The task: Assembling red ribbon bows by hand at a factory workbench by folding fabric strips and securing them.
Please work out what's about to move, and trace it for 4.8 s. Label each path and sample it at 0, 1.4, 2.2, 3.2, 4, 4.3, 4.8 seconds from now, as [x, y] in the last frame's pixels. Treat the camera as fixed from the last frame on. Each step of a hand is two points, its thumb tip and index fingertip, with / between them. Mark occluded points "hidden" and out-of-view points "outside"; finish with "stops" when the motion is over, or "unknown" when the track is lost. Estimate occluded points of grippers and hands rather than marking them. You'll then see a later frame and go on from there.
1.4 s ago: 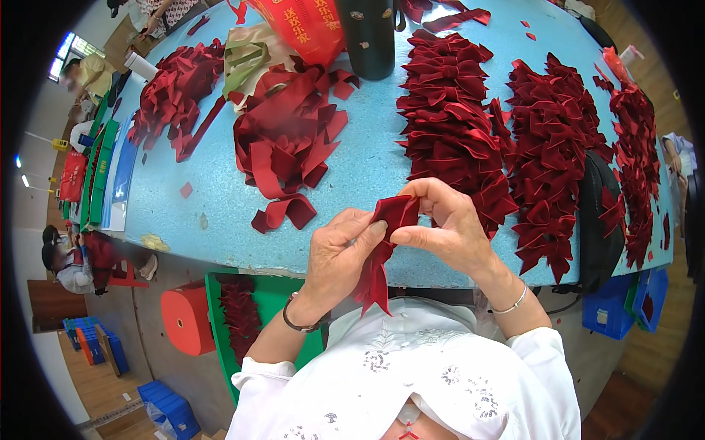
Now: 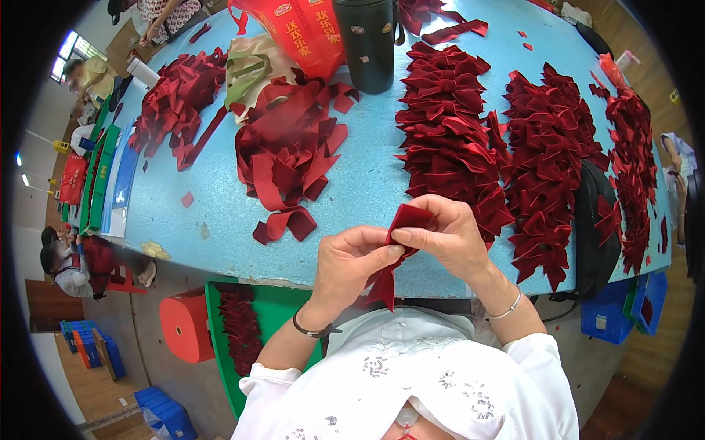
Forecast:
dark red ribbon bow: [394, 249] [379, 240] [377, 235] [382, 242] stops
left hand: [395, 249]/[394, 240] [383, 240]/[384, 227] [371, 233]/[369, 217] [374, 234]/[375, 224] [388, 251]/[389, 238] [385, 243]/[389, 236] [380, 240]/[389, 231]
right hand: [399, 232]/[395, 222] [410, 190]/[405, 181] [394, 226]/[394, 213] [401, 214]/[398, 217] [396, 218]/[402, 228] [401, 212]/[404, 222] [393, 241]/[395, 238]

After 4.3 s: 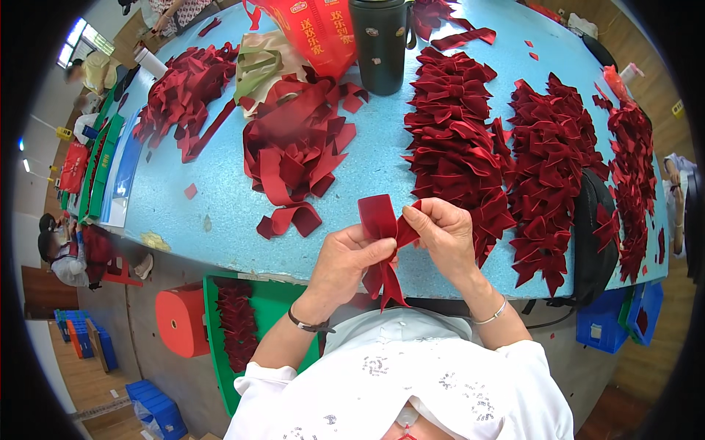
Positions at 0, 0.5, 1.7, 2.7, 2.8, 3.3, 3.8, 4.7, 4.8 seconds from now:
dark red ribbon bow: [389, 243] [389, 241] [385, 248] [379, 223] [383, 230] [381, 230] [381, 230] [376, 226] [373, 221]
left hand: [390, 241]/[394, 235] [384, 238]/[393, 229] [388, 248]/[392, 242] [379, 215]/[379, 210] [382, 220]/[381, 213] [377, 224]/[377, 213] [376, 225]/[374, 214] [376, 221]/[371, 207] [371, 214]/[365, 202]
right hand: [406, 212]/[408, 222] [397, 240]/[399, 238] [400, 240]/[396, 234] [402, 243]/[400, 238] [405, 237]/[402, 235] [408, 227]/[402, 229] [416, 221]/[414, 219] [411, 228]/[412, 234] [413, 235]/[411, 236]

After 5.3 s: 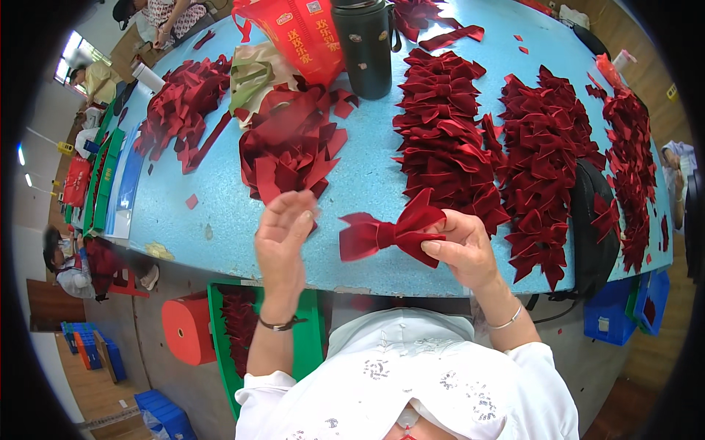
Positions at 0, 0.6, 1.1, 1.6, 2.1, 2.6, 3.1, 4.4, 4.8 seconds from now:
dark red ribbon bow: [388, 234] [384, 252] [380, 248] [387, 254] [387, 259] [391, 256] [394, 271] [389, 248] [392, 250]
left hand: [316, 216]/[311, 198] [392, 260]/[393, 251] [386, 245]/[387, 242] [393, 254]/[394, 244] [393, 255]/[393, 249] [397, 256]/[398, 245] [406, 270]/[403, 265] [394, 246]/[393, 239] [398, 250]/[397, 244]
right hand: [426, 247]/[416, 231] [413, 233]/[409, 231] [425, 204]/[417, 206] [399, 230]/[398, 225] [426, 202]/[422, 203] [401, 236]/[403, 220] [394, 249]/[394, 246] [405, 230]/[401, 224] [403, 220]/[401, 215]

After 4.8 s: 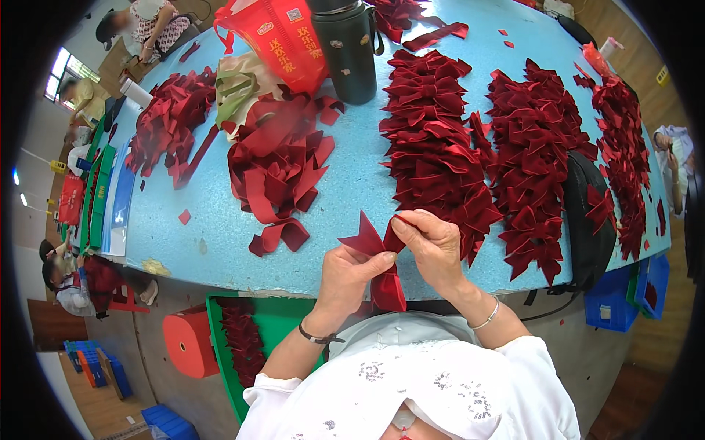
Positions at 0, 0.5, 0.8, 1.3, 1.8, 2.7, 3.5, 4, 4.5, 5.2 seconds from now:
dark red ribbon bow: [384, 256] [375, 251] [381, 249] [385, 250] [386, 249] [380, 243] [365, 245] [336, 238] [341, 243] [349, 235]
left hand: [391, 256]/[390, 250] [378, 247]/[378, 242] [384, 245]/[384, 237] [394, 248]/[391, 238] [394, 247]/[393, 235] [383, 243]/[380, 234] [362, 253]/[364, 235] [335, 249]/[324, 232] [349, 286]/[337, 264] [351, 249]/[354, 238]
right hand: [394, 226]/[392, 221] [399, 210]/[395, 208] [394, 226]/[388, 219] [392, 222]/[386, 214] [393, 225]/[387, 215] [398, 211]/[392, 207] [365, 216]/[362, 211] [358, 239]/[361, 230] [358, 236]/[359, 221] [362, 224]/[359, 209]

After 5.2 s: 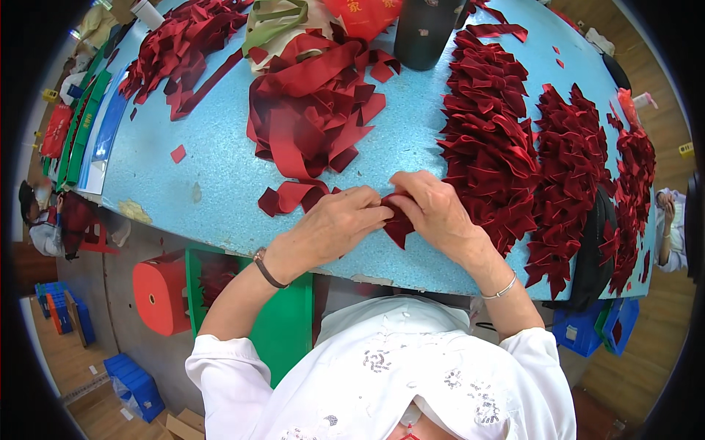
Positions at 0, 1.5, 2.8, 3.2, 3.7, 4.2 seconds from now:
left hand: [380, 226]/[387, 214] [380, 211]/[374, 195] [379, 207]/[371, 180] [379, 205]/[367, 176] [381, 208]/[370, 181] [383, 208]/[372, 181]
right hand: [398, 201]/[400, 184] [410, 185]/[413, 175] [417, 201]/[415, 187] [416, 205]/[412, 192] [418, 204]/[412, 191] [414, 193]/[412, 182]

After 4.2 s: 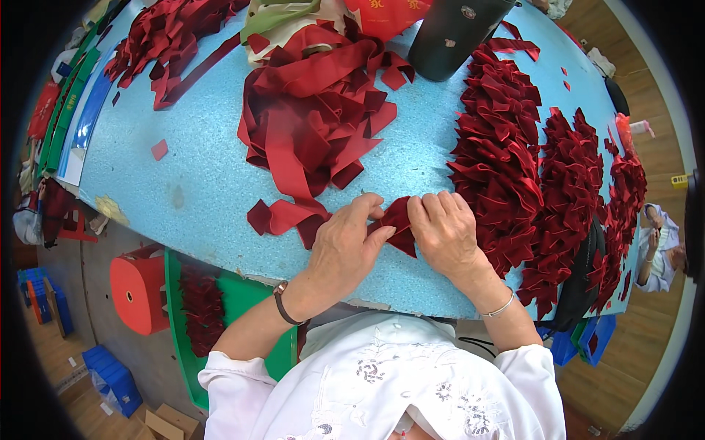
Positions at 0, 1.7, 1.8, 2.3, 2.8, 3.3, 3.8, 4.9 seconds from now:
left hand: [385, 229]/[376, 200] [374, 242]/[393, 212] [370, 242]/[392, 212] [369, 240]/[393, 213] [370, 240]/[387, 215] [379, 236]/[386, 213] stops
right hand: [418, 213]/[417, 203] [412, 210]/[416, 204] [412, 211]/[415, 204] [409, 199]/[415, 197] [408, 200]/[410, 198] [421, 209]/[420, 209] [427, 210]/[430, 209] [417, 199]/[420, 196]

